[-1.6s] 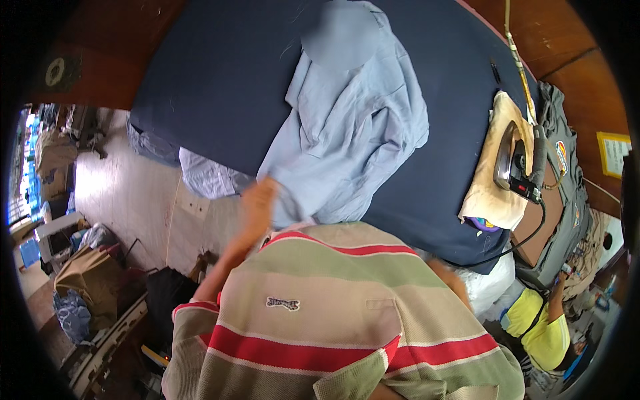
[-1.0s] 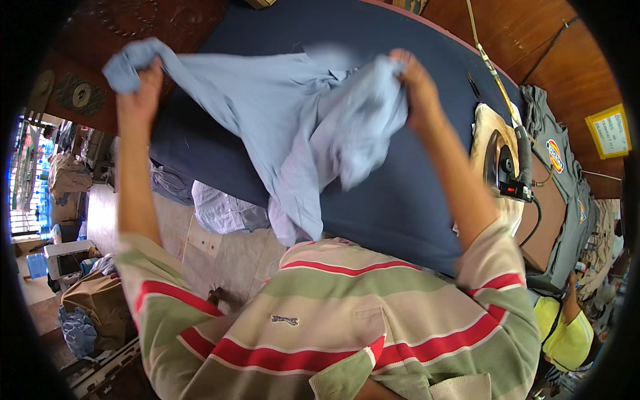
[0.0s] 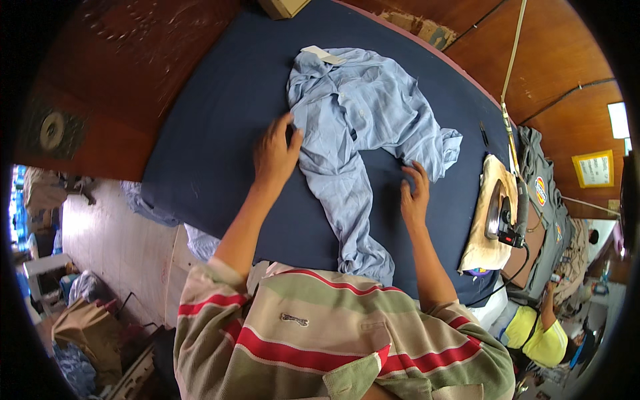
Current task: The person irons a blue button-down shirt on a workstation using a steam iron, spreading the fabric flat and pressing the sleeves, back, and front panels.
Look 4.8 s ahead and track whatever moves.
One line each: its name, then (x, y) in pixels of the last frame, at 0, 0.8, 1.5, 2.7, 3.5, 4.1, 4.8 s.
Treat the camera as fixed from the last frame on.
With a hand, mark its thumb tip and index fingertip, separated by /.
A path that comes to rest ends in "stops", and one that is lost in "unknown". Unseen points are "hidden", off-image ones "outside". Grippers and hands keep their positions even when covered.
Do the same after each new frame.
light blue button-down shirt: (350, 120) (363, 127) (347, 131) (387, 115) (324, 106) (283, 136) (302, 185)
left hand: (298, 131)/(292, 116) (335, 90)/(332, 72) (278, 156)/(273, 126) unknown
right hand: (405, 183)/(404, 170) (395, 174)/(395, 164) (419, 161)/(431, 144) unknown

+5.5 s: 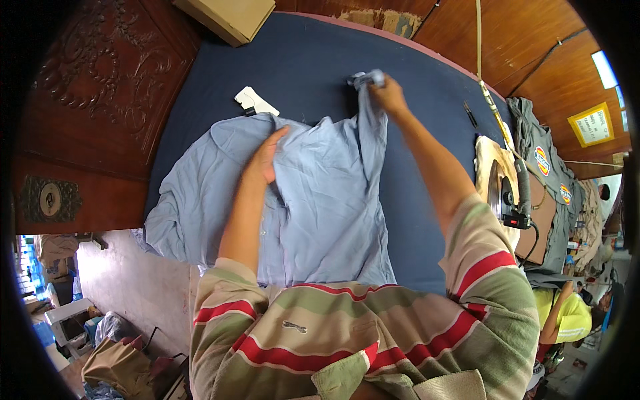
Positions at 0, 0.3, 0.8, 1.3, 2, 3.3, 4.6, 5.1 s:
light blue button-down shirt: (290, 195) (311, 183) (335, 273) (301, 320) (284, 318) (298, 277) (319, 163) (317, 167)
left hand: (283, 126)/(296, 131) (190, 141)/(197, 132) (161, 296)/(143, 257) unknown
right hand: (368, 85)/(371, 81) (494, 111)/(490, 99) (564, 192)/(559, 177) (407, 328)/(378, 305) (410, 286)/(400, 282) (513, 266)/(493, 253) (430, 164)/(432, 171) (428, 163)/(431, 169)

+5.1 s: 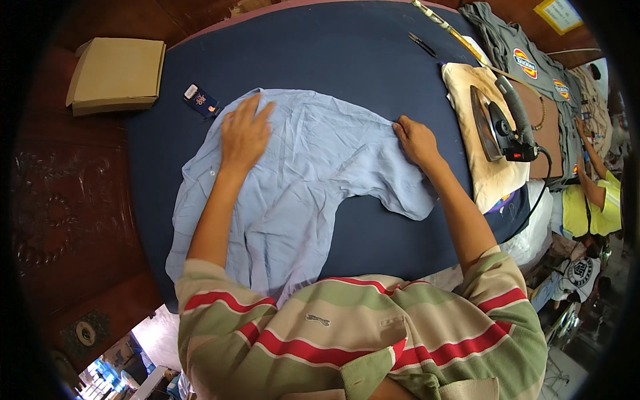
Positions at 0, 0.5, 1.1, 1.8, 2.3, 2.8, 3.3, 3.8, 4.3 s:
left hand: (255, 123)/(260, 103) (342, 205)/(347, 178) (323, 201)/(330, 196) (379, 174)/(389, 154) (296, 102)/(294, 101) (387, 169)/(385, 147) (322, 118)/(324, 107) (276, 116)/(267, 92) (358, 185)/(359, 155)
right hand: (394, 125)/(400, 128) (413, 199)/(410, 187) (435, 201)/(426, 196) (423, 145)/(427, 128) (376, 170)/(375, 147) (396, 133)/(396, 124) (371, 132)/(370, 122) (372, 154)/(377, 127) (409, 214)/(411, 201)

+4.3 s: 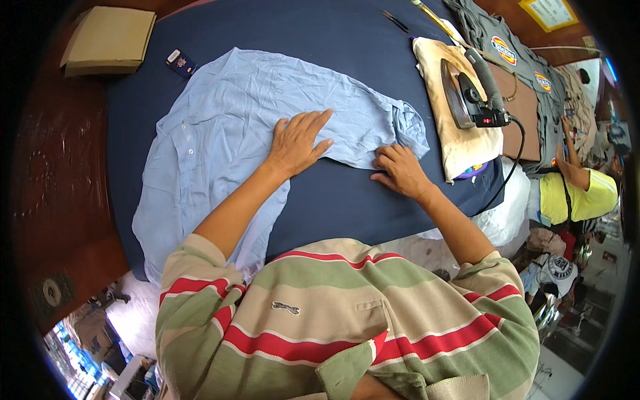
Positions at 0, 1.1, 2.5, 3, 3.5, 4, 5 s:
light blue button-down shirt: (245, 135) (230, 153) (236, 146) (232, 145) (223, 134) (246, 150) (255, 140)
steam iron: (472, 94) (472, 94) (472, 94) (482, 96) (479, 99) (369, 124) (324, 81)
left hand: (324, 140)/(326, 112) (265, 125)/(252, 104) (291, 131)/(279, 109) (291, 133)/(277, 109) (268, 153)/(260, 130) (287, 71)/(289, 52) (266, 63)/(261, 59)
right hand: (376, 173)/(378, 160) (333, 114)/(332, 89) (303, 123)/(292, 104) (432, 60)/(441, 40) (476, 76)/(483, 78) (362, 92)/(371, 69) (293, 45)/(318, 47)

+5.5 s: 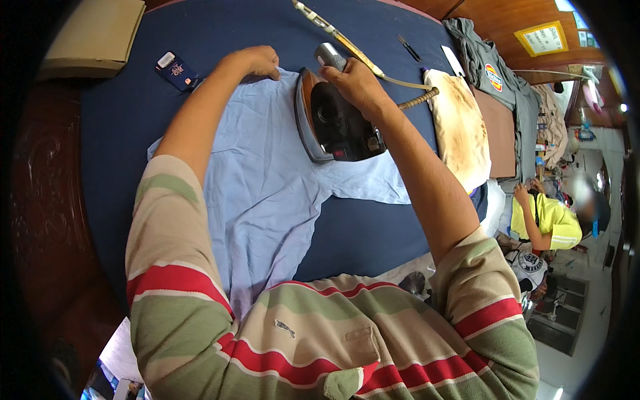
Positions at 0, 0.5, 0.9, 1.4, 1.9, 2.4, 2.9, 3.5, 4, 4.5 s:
light blue button-down shirt: (260, 175) (258, 184) (266, 177) (265, 177) (249, 173) (236, 182) stops
steam iron: (337, 115) (357, 137) (398, 167) (386, 157) (386, 179) (346, 152) (343, 130) (344, 136) (357, 103) (403, 205)
left hand: (277, 80)/(270, 75) (311, 76)/(309, 63) (310, 102)/(307, 75) (299, 99)/(303, 71) (324, 198)/(331, 170) (305, 205)/(308, 197) stops
right hand: (323, 76)/(337, 81) (343, 96)/(355, 92) (405, 130)/(411, 131) (382, 123)/(388, 116) (383, 157)/(388, 143) (331, 114)/(344, 109) (328, 95)/(335, 90) (330, 104)/(342, 96) (342, 67)/(351, 62) (410, 200)/(414, 175)

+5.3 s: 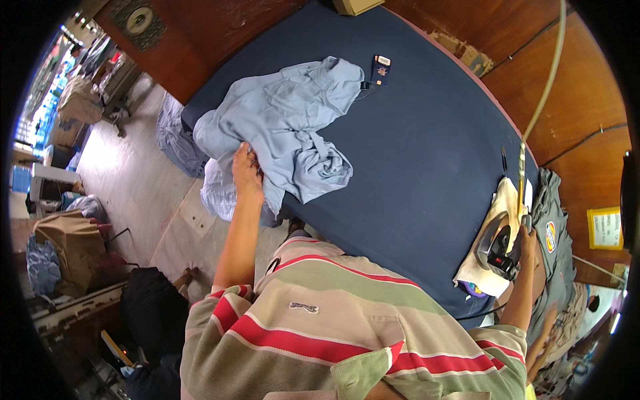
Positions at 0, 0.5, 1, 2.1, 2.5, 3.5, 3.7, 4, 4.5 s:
light blue button-down shirt: (280, 125) (267, 136) (266, 128) (329, 112) (348, 107) (370, 2) outside (368, 68) (354, 100)
left hand: (244, 140)/(250, 140) (200, 161)/(208, 152) (181, 143)/(193, 135) (274, 155)/(287, 160) (261, 130)/(281, 126) unknown
right hand: (524, 224)/(528, 226) (399, 86)/(396, 74) (333, 34)/(336, 35) (402, 197)/(401, 191) (421, 177)/(419, 172) (593, 76)/(588, 69) unknown

